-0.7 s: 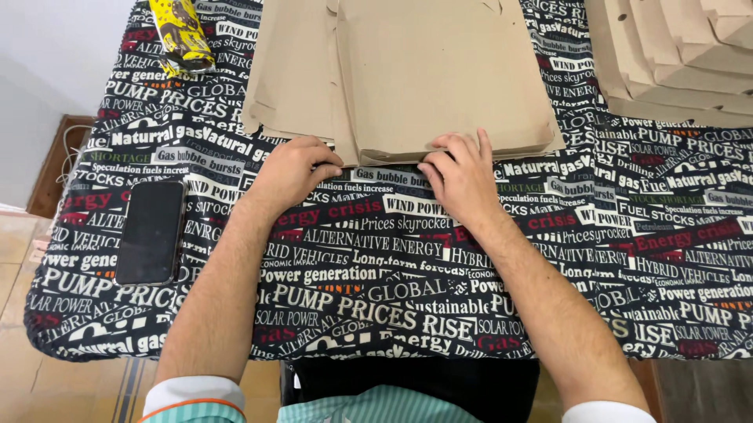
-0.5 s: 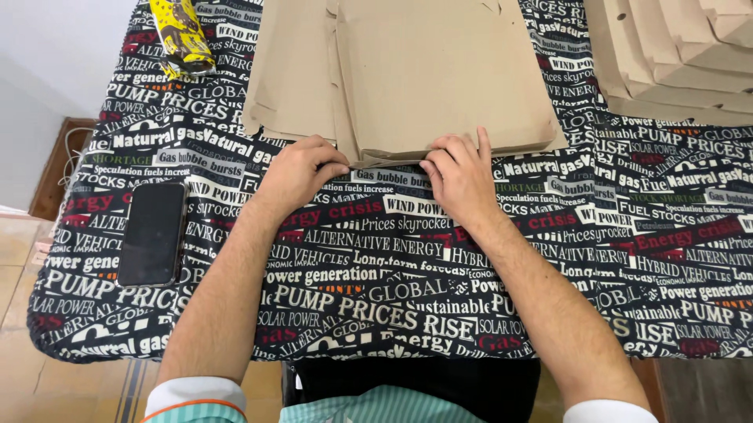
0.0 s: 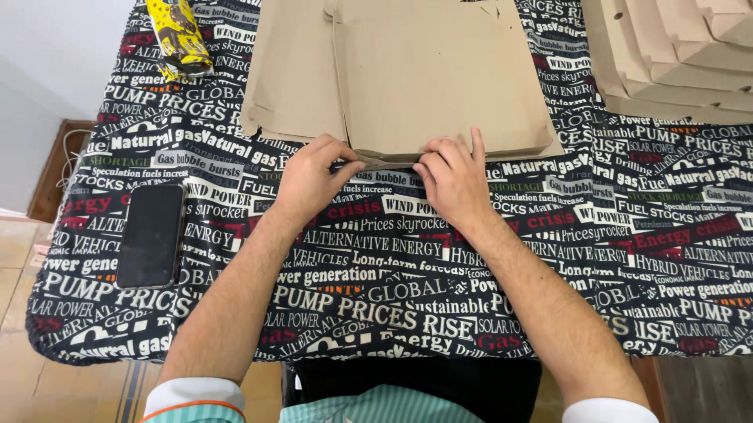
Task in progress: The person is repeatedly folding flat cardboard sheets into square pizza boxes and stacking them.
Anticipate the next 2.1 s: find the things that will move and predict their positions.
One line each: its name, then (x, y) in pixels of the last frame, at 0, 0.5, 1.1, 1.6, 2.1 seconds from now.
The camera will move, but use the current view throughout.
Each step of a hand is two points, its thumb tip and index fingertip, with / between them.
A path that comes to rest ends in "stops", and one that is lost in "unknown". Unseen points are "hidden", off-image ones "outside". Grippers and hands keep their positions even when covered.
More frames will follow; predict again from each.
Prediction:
brown cardboard pizza box: (438, 79) (438, 80) (411, 81) (403, 74) (426, 75)
left hand: (361, 165)/(354, 160) (356, 155)/(352, 144) (332, 148)/(334, 145) (380, 171)/(394, 165) (302, 137)/(307, 126)
right hand: (413, 164)/(423, 165) (409, 171)/(422, 163) (416, 178)/(414, 174) (417, 174)/(409, 150) (467, 152)/(467, 148)

